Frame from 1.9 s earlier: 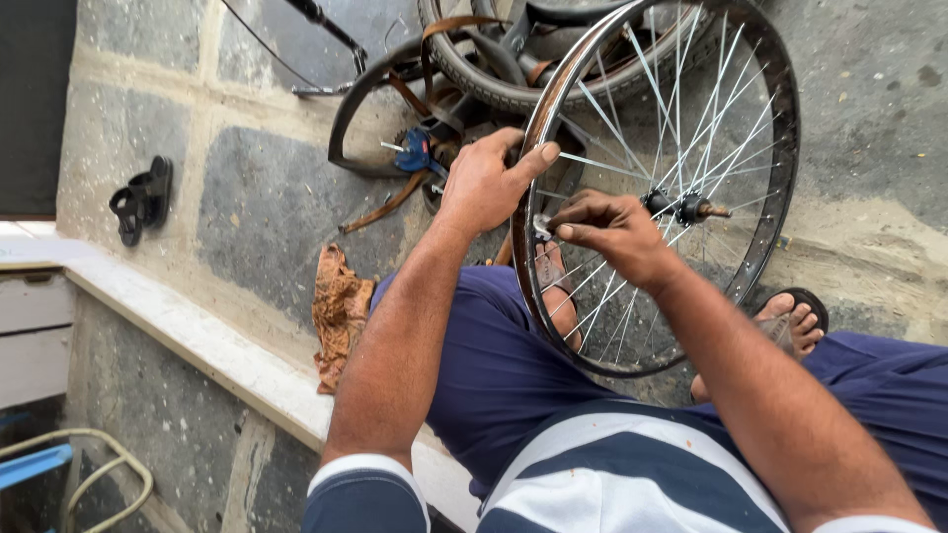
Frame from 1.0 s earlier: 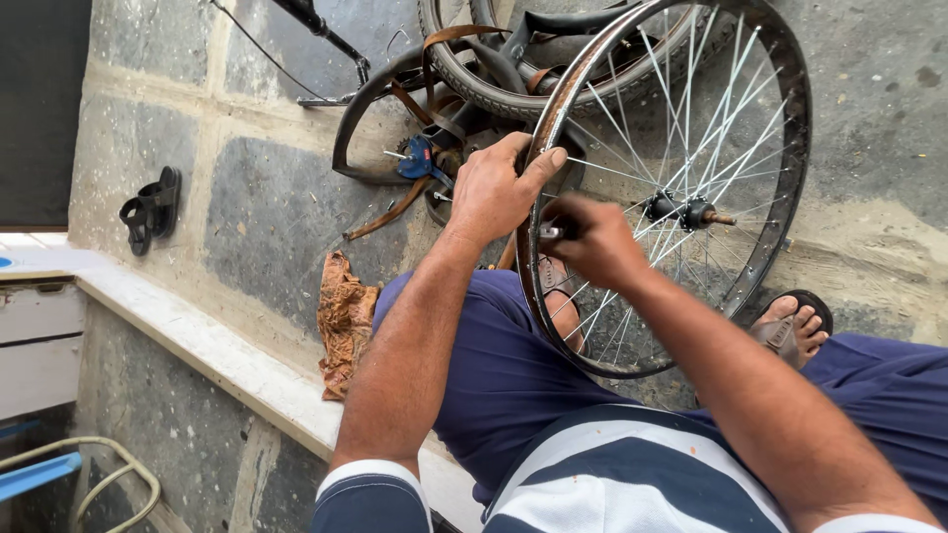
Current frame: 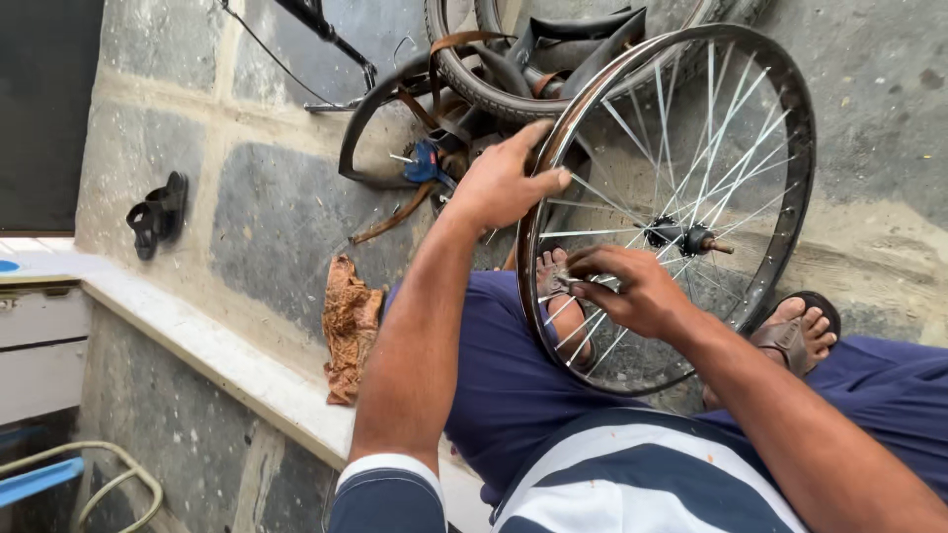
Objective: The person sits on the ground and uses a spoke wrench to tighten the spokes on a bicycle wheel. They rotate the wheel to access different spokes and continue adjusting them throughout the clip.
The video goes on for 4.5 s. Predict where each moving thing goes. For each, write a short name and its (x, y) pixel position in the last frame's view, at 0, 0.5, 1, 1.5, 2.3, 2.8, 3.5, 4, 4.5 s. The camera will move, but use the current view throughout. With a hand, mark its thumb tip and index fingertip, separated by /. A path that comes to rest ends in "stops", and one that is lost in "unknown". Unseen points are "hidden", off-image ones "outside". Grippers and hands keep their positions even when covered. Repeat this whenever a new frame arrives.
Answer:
small round metal spoke wrench: (566, 278) (552, 237) (550, 232) (554, 237) (555, 235) (552, 234) (550, 235) (553, 281) (556, 242)
left hand: (571, 174)/(552, 113) (575, 151)/(551, 141) (572, 155)/(548, 143) (571, 157)/(548, 153) (574, 155)/(552, 149) (576, 156)/(552, 148) (575, 156)/(553, 145) (588, 146)/(571, 88) (556, 183)/(554, 112)
right hand: (572, 287)/(569, 268) (557, 239)/(549, 225) (543, 251)/(545, 233) (559, 249)/(569, 219) (559, 259)/(561, 218) (547, 251)/(553, 238) (546, 242)/(551, 234) (553, 291)/(546, 269) (555, 252)/(554, 234)

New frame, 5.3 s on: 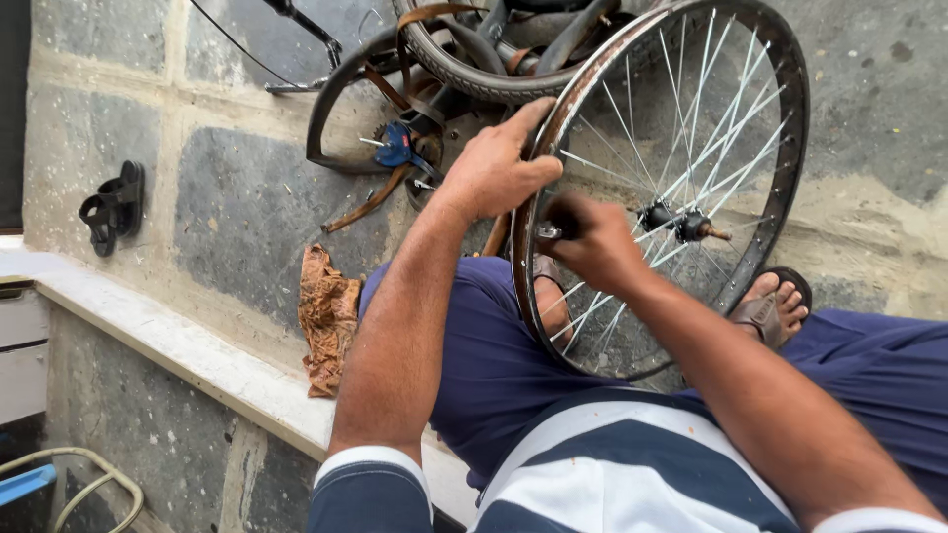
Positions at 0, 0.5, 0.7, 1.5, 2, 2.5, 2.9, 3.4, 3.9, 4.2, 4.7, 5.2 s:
small round metal spoke wrench: (548, 231) (547, 229) (547, 228) (547, 232) (541, 272) (564, 255) (547, 223) (544, 226) stops
left hand: (552, 169)/(542, 95) (552, 169)/(543, 98) (552, 169)/(543, 98) (551, 169)/(544, 101) (581, 131)/(555, 84) (564, 168)/(550, 96) stops
right hand: (546, 246)/(552, 220) (541, 256)/(544, 209) (544, 249)/(558, 228) (539, 244)/(549, 220) (541, 285)/(536, 267) (568, 276)/(566, 256) (557, 226)/(545, 216) (544, 243)/(544, 235) (546, 245)/(557, 217) (541, 245)/(550, 229) (543, 247)/(549, 212) (542, 232)/(532, 220)

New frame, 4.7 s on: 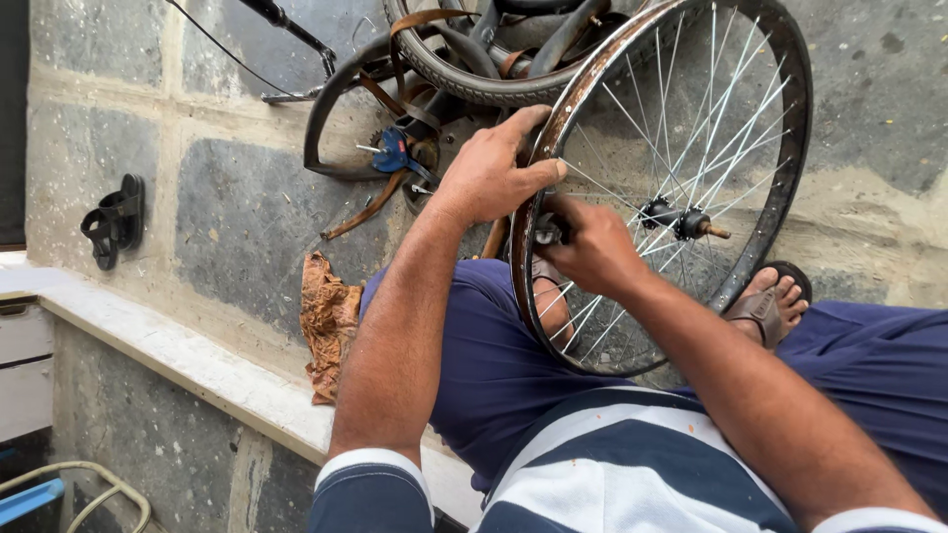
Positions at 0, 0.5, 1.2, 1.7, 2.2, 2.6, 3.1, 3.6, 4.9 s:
small round metal spoke wrench: (547, 232) (545, 232) (573, 231) (544, 241) stops
right hand: (544, 248)/(549, 214) (544, 234)/(533, 222) (576, 254)/(581, 234) (551, 255)/(551, 234) (548, 258)/(554, 235) (549, 245)/(548, 237) (537, 250)/(541, 225) (543, 254)/(547, 223) (540, 261)/(540, 216)

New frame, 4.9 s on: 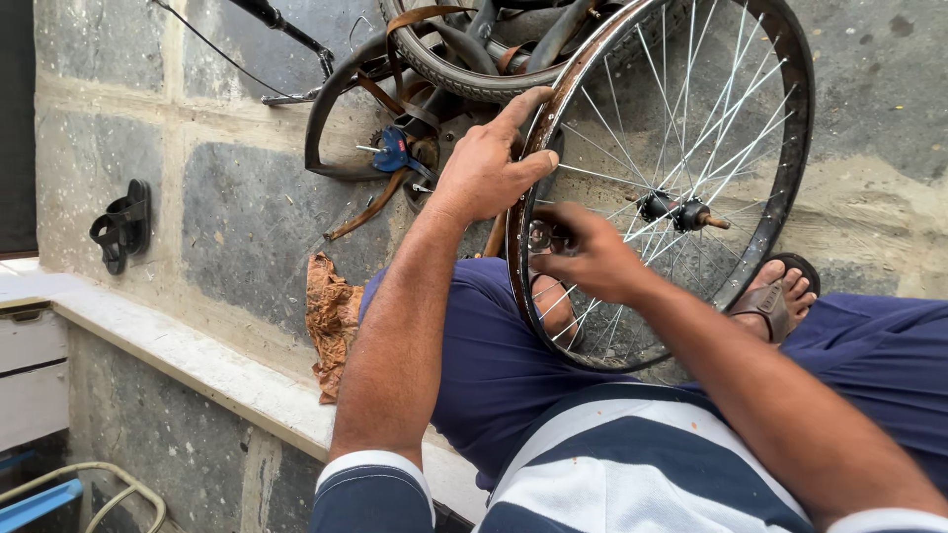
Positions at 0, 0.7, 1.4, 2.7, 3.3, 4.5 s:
left hand: (549, 161)/(542, 86) (551, 161)/(543, 86) (550, 162)/(544, 85) (561, 168)/(540, 106) (549, 171)/(534, 115) (549, 168)/(529, 114)
right hand: (539, 262)/(538, 217) (547, 250)/(546, 219) (543, 250)/(545, 228) (543, 240)/(541, 221) (536, 253)/(534, 218) (529, 242)/(530, 229)

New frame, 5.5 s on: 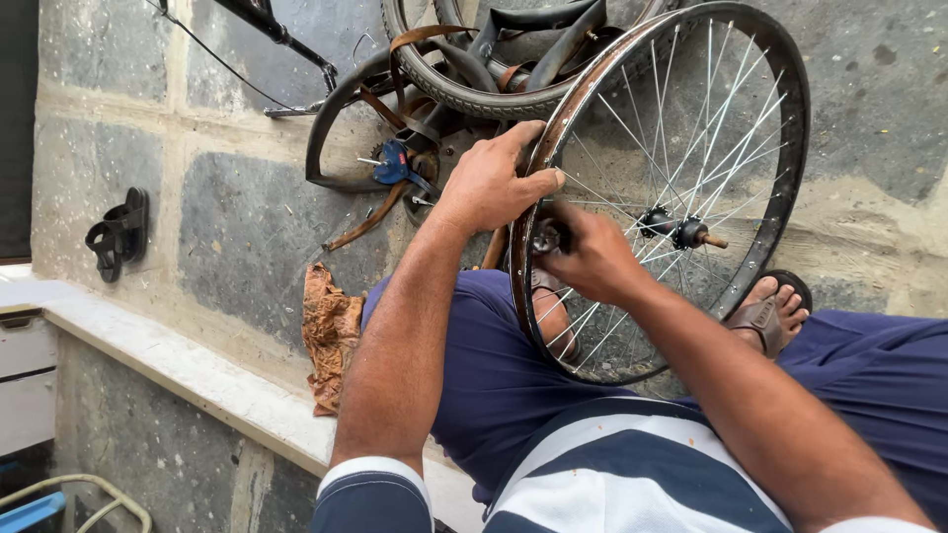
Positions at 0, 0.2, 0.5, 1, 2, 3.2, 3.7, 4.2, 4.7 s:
small round metal spoke wrench: (545, 237) (544, 235) (542, 237) (550, 279) (547, 258) stops
left hand: (560, 181)/(540, 124) (560, 179)/(540, 125) (561, 182)/(540, 123) (589, 139)/(564, 92) (561, 176)/(543, 125) stops
right hand: (550, 257)/(555, 225) (533, 259)/(544, 237) (540, 251)/(539, 238) (550, 287)/(547, 270) (559, 253)/(546, 246) (542, 283)/(539, 249) (539, 281)/(542, 230) (538, 268)/(541, 258) (542, 271)/(549, 245)

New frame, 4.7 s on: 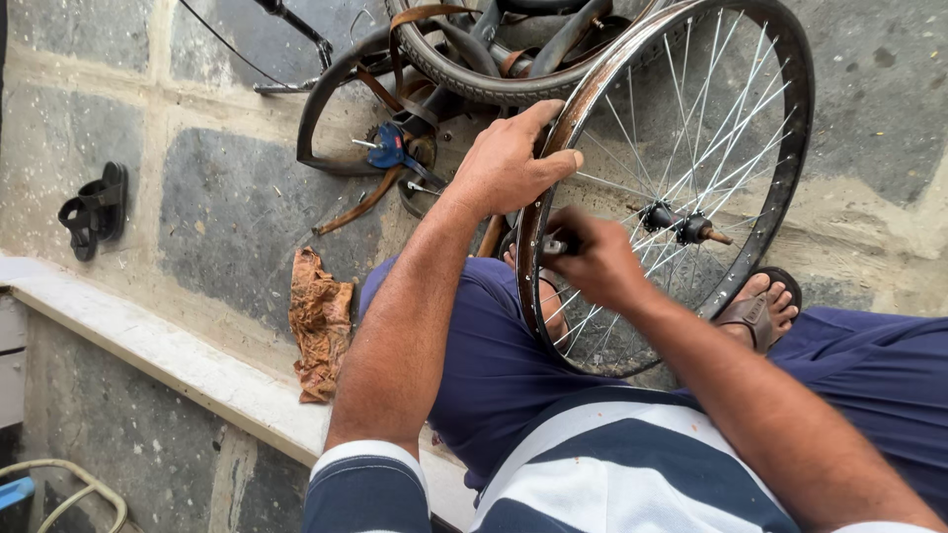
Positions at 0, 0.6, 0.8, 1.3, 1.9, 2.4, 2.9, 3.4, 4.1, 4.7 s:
small round metal spoke wrench: (552, 246) (550, 277) (564, 283) (553, 229) stops
left hand: (577, 161)/(554, 105) (589, 154)/(565, 96) (563, 182)/(547, 127) (571, 178)/(555, 135) (570, 177)/(557, 136) (568, 178)/(556, 139) (573, 175)/(558, 127) (570, 176)/(558, 126) (568, 178)/(557, 136) (565, 175)/(551, 126)
right hand: (549, 258)/(556, 233) (552, 305)/(550, 285) (565, 306)/(567, 286) (563, 227)/(548, 216) (570, 234)/(560, 216) (549, 248)/(557, 223) (544, 245)/(555, 213) (551, 249)/(560, 209) (551, 245)/(555, 216) (552, 235)/(546, 224)

